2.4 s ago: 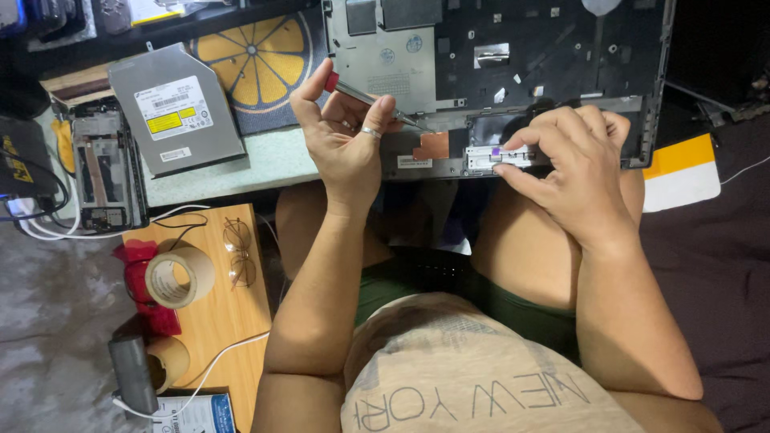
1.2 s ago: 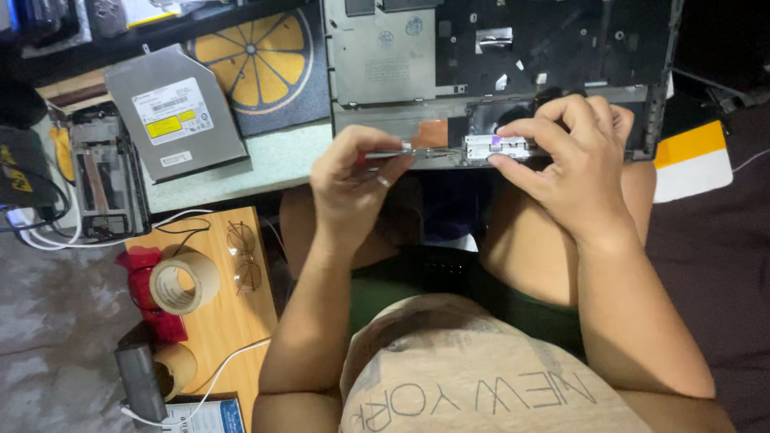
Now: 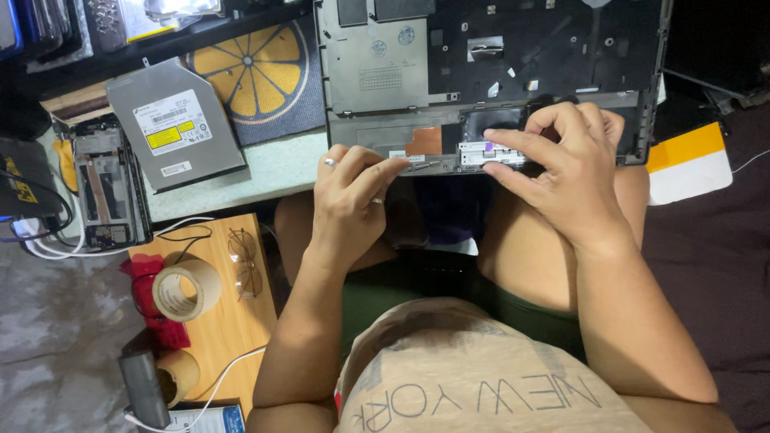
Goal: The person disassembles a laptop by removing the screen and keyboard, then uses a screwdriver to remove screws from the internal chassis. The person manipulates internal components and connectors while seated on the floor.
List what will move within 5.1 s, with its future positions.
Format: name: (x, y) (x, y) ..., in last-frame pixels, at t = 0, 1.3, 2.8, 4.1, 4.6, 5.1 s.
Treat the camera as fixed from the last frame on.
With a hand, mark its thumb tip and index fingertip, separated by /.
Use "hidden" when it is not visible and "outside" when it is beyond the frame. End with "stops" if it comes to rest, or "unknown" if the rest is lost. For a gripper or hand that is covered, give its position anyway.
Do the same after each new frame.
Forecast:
precision screwdriver with red cap: (395, 170) (395, 164) (468, 172) stops
left hand: (382, 180)/(403, 160) (388, 171)/(396, 160) (460, 178)/(465, 141) stops
right hand: (488, 167)/(492, 137) (502, 167)/(506, 139) (521, 165)/(521, 128) (515, 139)/(512, 120) (527, 141)/(542, 118) (520, 146)/(536, 115)

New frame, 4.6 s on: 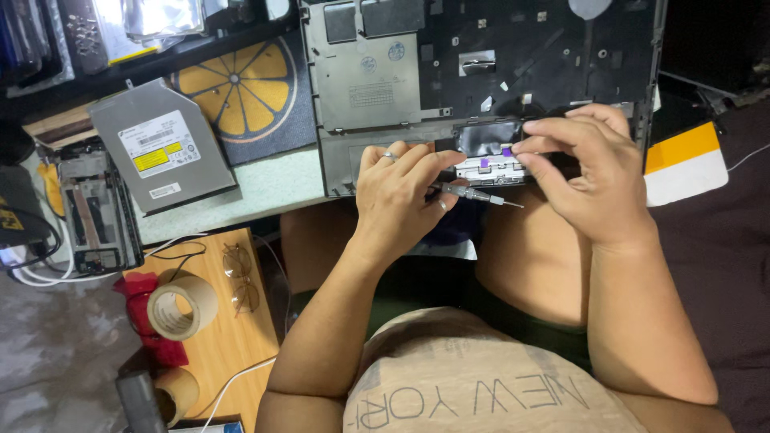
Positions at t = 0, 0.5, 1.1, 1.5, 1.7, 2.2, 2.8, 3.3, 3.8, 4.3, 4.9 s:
metal touchpad button bracket with purple tabs: (497, 167) (498, 168) (501, 165) (505, 161) (504, 161) (504, 162) (501, 162) (486, 166) (480, 166) (483, 167) (484, 161)
right hand: (523, 152)/(538, 130) (516, 158)/(532, 127) (524, 178)/(540, 145) (531, 171)/(548, 150) (532, 170)/(549, 151) (532, 170)/(546, 153) (529, 174)/(543, 150) (488, 168)/(489, 156) (481, 159)/(491, 154) (483, 161)/(493, 157) (488, 156)/(495, 149)

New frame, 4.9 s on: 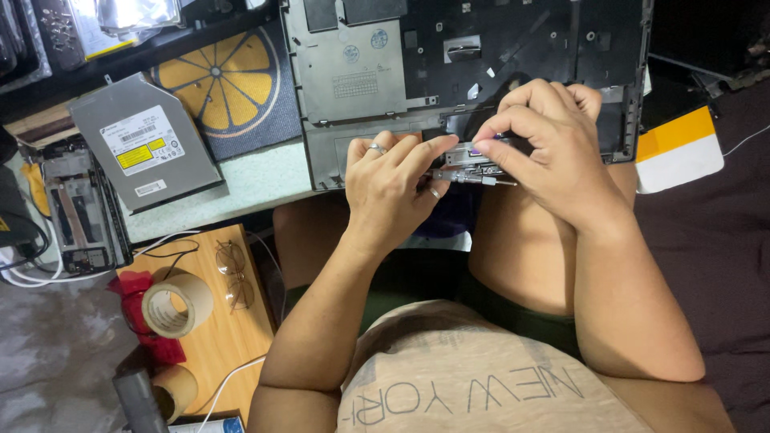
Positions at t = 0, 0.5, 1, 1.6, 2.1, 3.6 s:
precision screwdriver with red cap: (452, 176) (451, 159) (445, 154) (432, 152) (444, 143) outside
metal touchpad button bracket with purple tabs: (476, 153) (494, 146) (491, 145) (489, 155) (493, 131) outside
left hand: (445, 175)/(453, 136) (445, 163)/(449, 140) (444, 164)/(444, 145) (438, 162)/(441, 152) (449, 158)/(443, 116) outside
right hand: (480, 148)/(487, 140) (510, 163)/(538, 135) (514, 160)/(523, 148) (522, 165)/(533, 160) (533, 129)/(535, 126) (511, 10)/outside

